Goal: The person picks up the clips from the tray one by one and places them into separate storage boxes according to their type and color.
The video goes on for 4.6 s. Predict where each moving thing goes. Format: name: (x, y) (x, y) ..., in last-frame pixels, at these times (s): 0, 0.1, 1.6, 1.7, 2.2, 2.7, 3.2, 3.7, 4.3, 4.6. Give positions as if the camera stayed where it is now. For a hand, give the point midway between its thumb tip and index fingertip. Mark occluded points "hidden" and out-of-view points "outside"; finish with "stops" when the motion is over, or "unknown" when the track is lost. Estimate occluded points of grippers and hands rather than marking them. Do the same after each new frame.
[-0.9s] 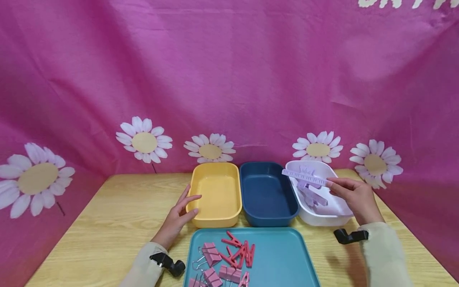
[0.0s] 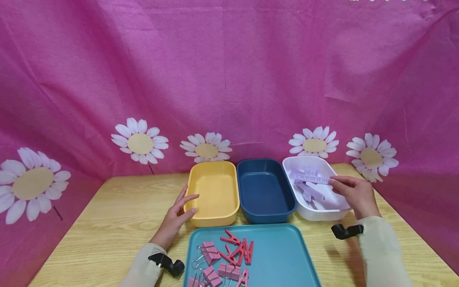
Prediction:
light purple ruler: (311, 178) (311, 179) (314, 190) stops
right hand: (329, 176) (329, 177) (329, 176) (328, 175) (318, 173) (292, 176) (273, 192) (262, 216) (252, 238) (252, 242)

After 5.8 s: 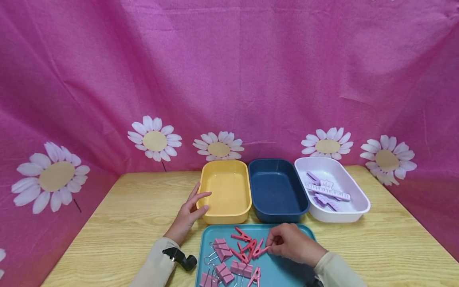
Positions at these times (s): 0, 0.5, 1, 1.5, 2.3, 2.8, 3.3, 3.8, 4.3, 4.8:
red clothespin: (260, 250) (262, 239) (266, 226) (274, 215) (283, 208) (284, 209) (293, 201) stops
right hand: (269, 245) (271, 236) (275, 226) (284, 216) (291, 209) (291, 209) (291, 209) (291, 209) (287, 209) (275, 218)

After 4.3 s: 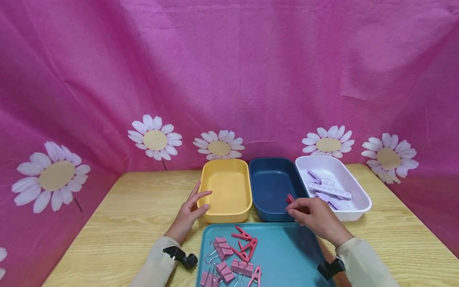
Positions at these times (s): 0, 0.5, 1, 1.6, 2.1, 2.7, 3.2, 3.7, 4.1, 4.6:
right hand: (287, 208) (276, 217) (266, 231) (259, 237) (256, 234) (254, 239) stops

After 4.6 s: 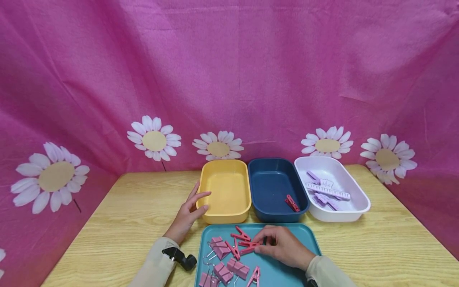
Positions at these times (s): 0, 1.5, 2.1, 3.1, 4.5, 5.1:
red clothespin: (249, 247) (253, 229) (264, 198) (281, 180) (285, 182) (277, 202)
right hand: (255, 242) (260, 226) (269, 197) (287, 179) (290, 182) (291, 182)

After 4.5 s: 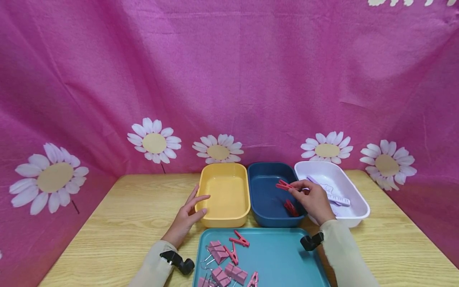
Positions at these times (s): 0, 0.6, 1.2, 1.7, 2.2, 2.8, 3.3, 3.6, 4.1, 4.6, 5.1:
red clothespin: (285, 186) (276, 206) stops
right hand: (290, 186) (290, 186) (290, 185) (290, 183) (285, 180) (266, 190) (256, 199) (252, 208) (244, 226) (240, 233) (242, 234)

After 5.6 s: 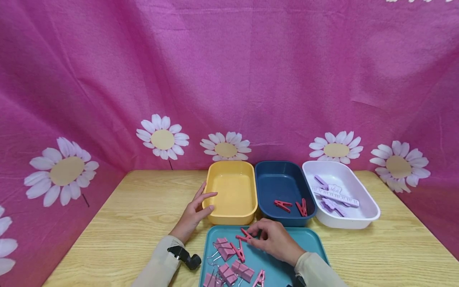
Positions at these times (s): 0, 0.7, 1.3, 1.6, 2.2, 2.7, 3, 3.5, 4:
red clothespin: (246, 237) (246, 237) (246, 237) (245, 237) (244, 233) (246, 227) (256, 215) (269, 203) (279, 200)
right hand: (249, 233) (250, 236) (251, 235) (251, 234) (250, 232) (253, 226) (264, 215) (275, 204) (284, 199)

